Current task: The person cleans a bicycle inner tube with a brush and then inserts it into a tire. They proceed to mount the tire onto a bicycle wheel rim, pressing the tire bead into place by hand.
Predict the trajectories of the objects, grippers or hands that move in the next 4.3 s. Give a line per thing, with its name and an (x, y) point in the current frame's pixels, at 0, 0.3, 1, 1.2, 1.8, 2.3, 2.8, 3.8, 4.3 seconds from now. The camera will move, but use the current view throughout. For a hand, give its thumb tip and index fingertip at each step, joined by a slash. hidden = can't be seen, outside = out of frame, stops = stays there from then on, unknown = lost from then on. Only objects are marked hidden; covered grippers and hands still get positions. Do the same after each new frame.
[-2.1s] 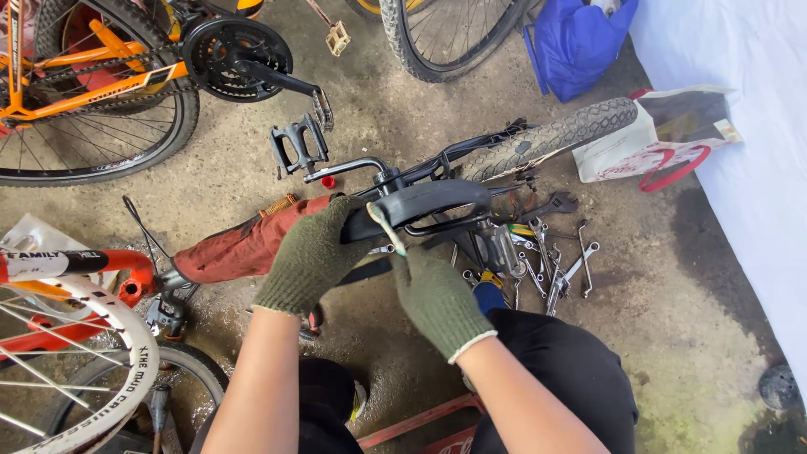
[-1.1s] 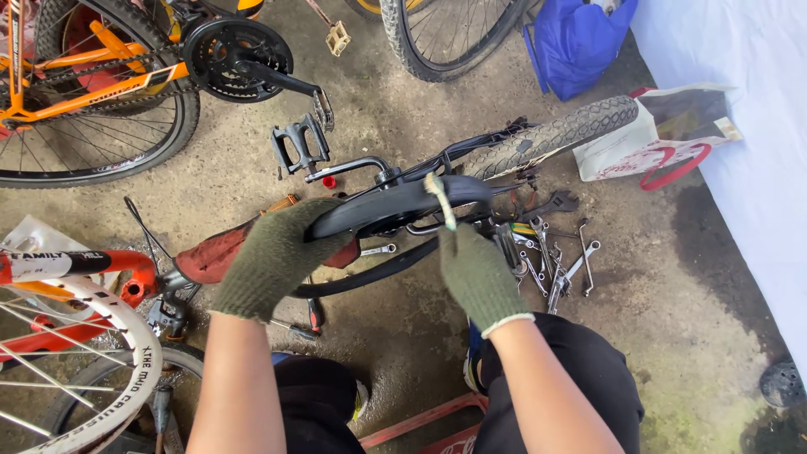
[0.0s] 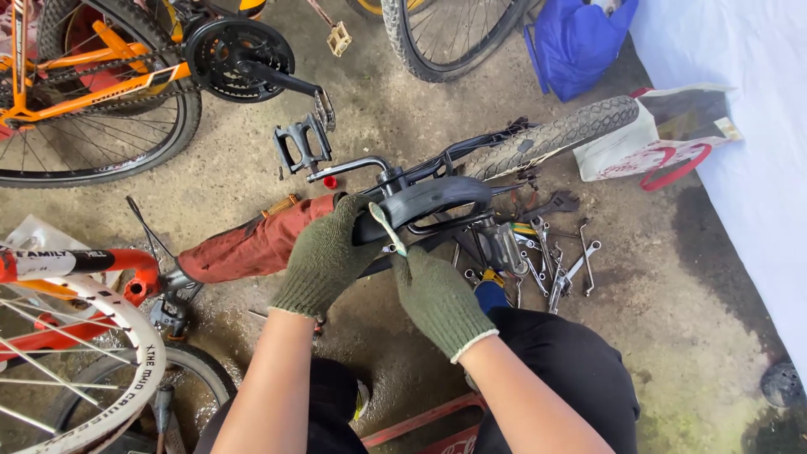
black rubber inner tube: (422, 198) (413, 200) (411, 202) (409, 202) (413, 200) (409, 200) stops
white and green toothbrush: (388, 230) (457, 202) (414, 219) (428, 215) (396, 230) (453, 208) (465, 203) (418, 214) (422, 213)
right hand: (400, 262)/(415, 274) (448, 242)/(461, 257) (412, 250)/(420, 276) (418, 250)/(422, 276) (406, 269)/(410, 283) (436, 239)/(440, 260) (442, 236)/(442, 256) (420, 250)/(431, 260) (411, 244)/(412, 264)

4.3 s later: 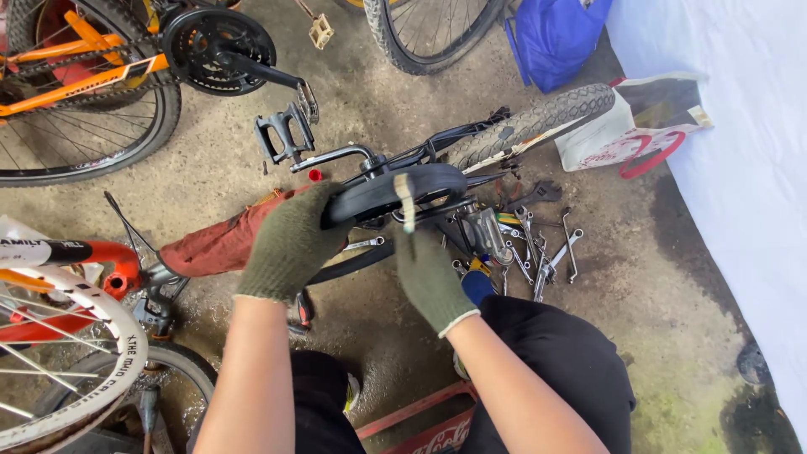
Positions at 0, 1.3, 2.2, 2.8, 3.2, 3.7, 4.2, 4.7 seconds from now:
black rubber inner tube: (391, 190) (382, 175) (398, 183) (419, 195) (421, 202) (446, 197) (483, 232) (360, 305)
white and green toothbrush: (407, 204) (461, 181) (471, 191) (395, 290) (399, 284) (380, 320) stops
left hand: (352, 232)/(342, 196) (321, 220)/(318, 191) (361, 228)/(356, 193) (391, 233)/(384, 192) (394, 238)/(391, 200) (431, 244)/(423, 192) (423, 310)/(431, 273) (352, 409)/(335, 343)
right hand: (397, 236)/(400, 256) (448, 208)/(447, 228) (460, 230)/(457, 222) (413, 302)/(425, 306) (409, 292)/(416, 287) (472, 198)/(456, 165) (563, 192)/(514, 168) (373, 293)/(342, 261)

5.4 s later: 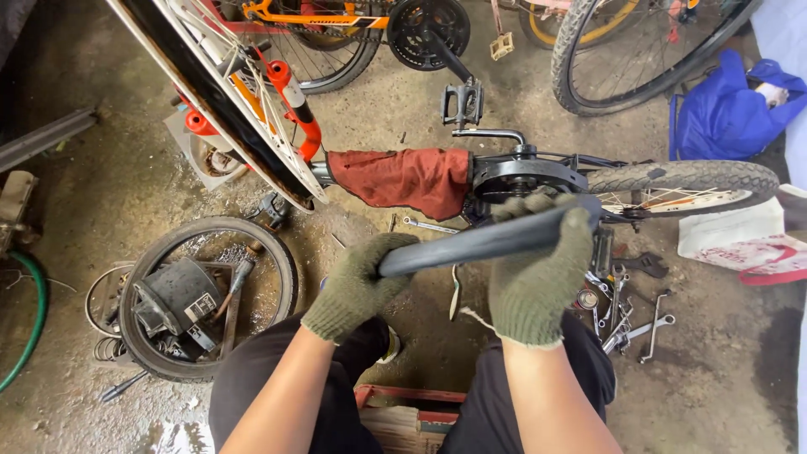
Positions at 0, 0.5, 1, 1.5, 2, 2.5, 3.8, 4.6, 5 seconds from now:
black rubber inner tube: (489, 240) (589, 253) (575, 267) (411, 277) (340, 299) (277, 275) (266, 274) (272, 269) (269, 285)
small black treaded bicycle tire: (209, 299) (209, 299) (209, 299) (209, 299) (209, 299) (209, 299) (226, 293) (153, 270) (177, 289)
left hand: (406, 278)/(411, 247) (497, 262)/(505, 242) (485, 275)/(494, 243) (354, 318)/(345, 282) (291, 354)/(279, 327) (257, 346)/(244, 328) (212, 348)/(213, 359) (144, 324)/(111, 328) (163, 369)/(115, 361)
right hand: (587, 213)/(568, 192) (671, 247)/(689, 226) (646, 277)/(643, 258) (435, 259)/(433, 249) (335, 338)/(336, 312) (266, 306)/(255, 272) (269, 313)/(250, 274) (266, 282)/(266, 269) (247, 307)/(251, 280)

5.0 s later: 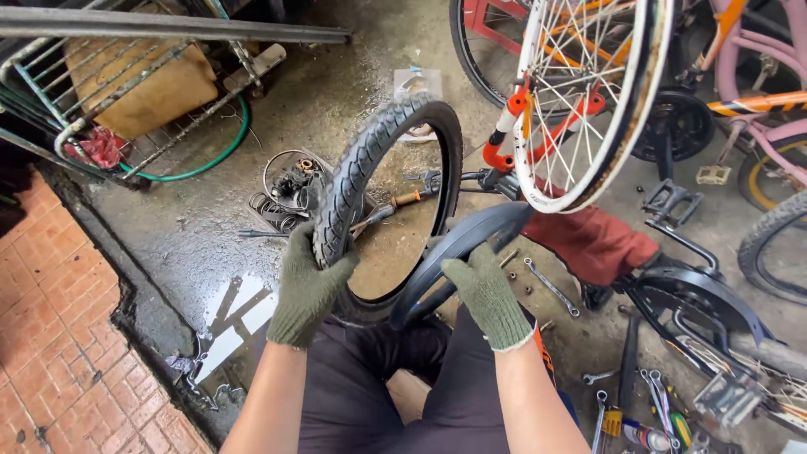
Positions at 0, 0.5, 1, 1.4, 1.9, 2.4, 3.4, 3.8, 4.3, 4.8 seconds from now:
black rubber inner tube: (456, 252) (478, 243) (474, 236) (465, 229) (476, 221) (477, 229) (455, 211) (405, 204) (421, 203) (422, 189)
small black treaded bicycle tire: (385, 208) (440, 232) (438, 237) (428, 240) (435, 242) (435, 250) (425, 244) (381, 241) (402, 243) (412, 232)
left hand: (356, 259)/(326, 229) (407, 317)/(382, 275) (422, 307)/(396, 274) (400, 264)/(397, 244) (433, 262)/(413, 242) (404, 270)/(401, 255) (364, 248)/(372, 226) (371, 250)/(333, 188) (364, 257)/(347, 195) (355, 258)/(345, 187)
right hand: (433, 257)/(440, 239) (427, 257)/(432, 235) (435, 277)/(422, 229) (421, 276)/(414, 243) (437, 254)/(445, 229) (435, 264)/(423, 229) (398, 258)/(400, 225) (363, 254)/(354, 241) (367, 240)/(370, 240) (360, 225)/(377, 196)

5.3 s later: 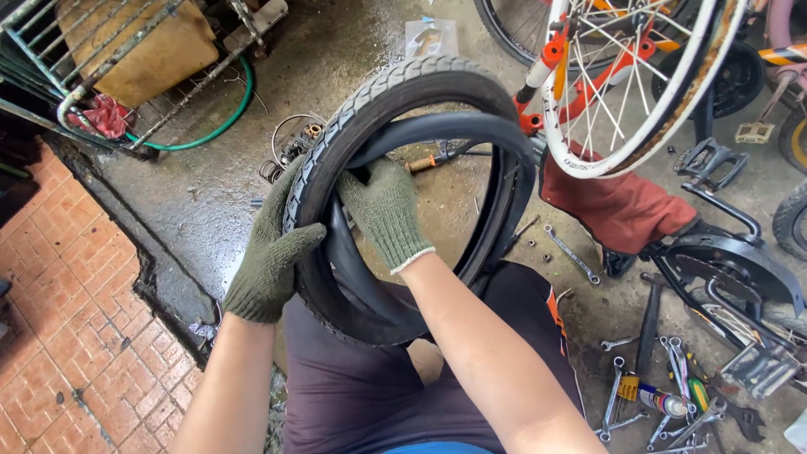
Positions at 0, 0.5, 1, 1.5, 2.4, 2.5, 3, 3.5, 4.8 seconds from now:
black rubber inner tube: (416, 135) (403, 171) (393, 191) (385, 152) (383, 151) (386, 152) (396, 141) (459, 145) (465, 149)
small black treaded bicycle tire: (410, 202) (397, 218) (401, 233) (428, 234) (431, 231) (433, 232) (438, 233) (437, 226) (434, 223)
left hand: (333, 233)/(311, 162) (338, 269)/(322, 192) (351, 291)/(334, 202) (325, 221)/(304, 181) (335, 201)/(311, 172) (337, 202)/(312, 173) (364, 149)/(372, 97) (352, 151)/(357, 106) (345, 151)/(345, 106)
right hand: (339, 175)/(345, 171) (426, 189)/(434, 146) (400, 160)/(412, 101) (405, 128)/(405, 92) (415, 141)/(399, 86) (417, 134)/(402, 84) (418, 122)/(412, 99) (477, 175)/(462, 166) (455, 217)/(453, 203)

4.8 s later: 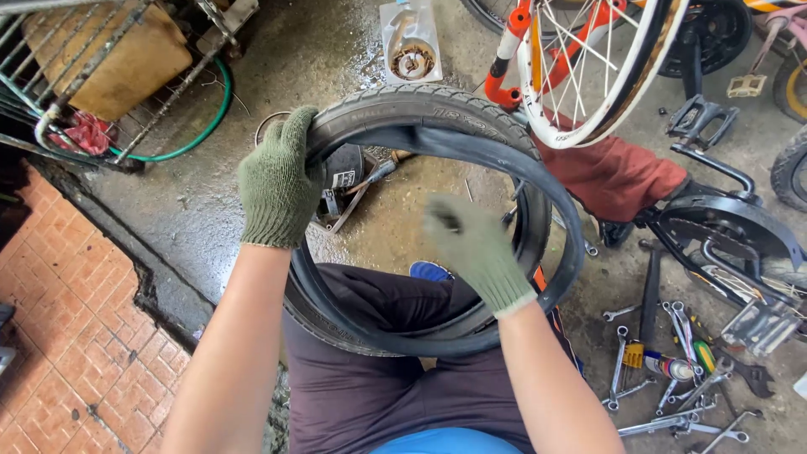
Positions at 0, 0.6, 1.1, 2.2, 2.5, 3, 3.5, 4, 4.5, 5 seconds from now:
black rubber inner tube: (441, 143) (440, 154) (441, 143) (479, 151) (480, 157) (479, 145) (477, 152) stops
left hand: (319, 155)/(312, 110) (311, 151)/(310, 107) (314, 155)/(314, 111) (332, 160)/(320, 111) (325, 158)/(310, 113) (315, 156)/(306, 113) (288, 196)/(277, 161) (335, 159)/(320, 87) (346, 146)/(351, 93) (364, 144)/(355, 89)
right hand: (436, 213)/(434, 198) (477, 203)/(488, 185) (447, 153)/(492, 111) (441, 129)/(459, 131) (445, 146)/(462, 132) (471, 144)/(483, 148) (405, 119)/(416, 102) (383, 124)/(414, 109) (416, 154)/(415, 140) (438, 151)/(442, 137)

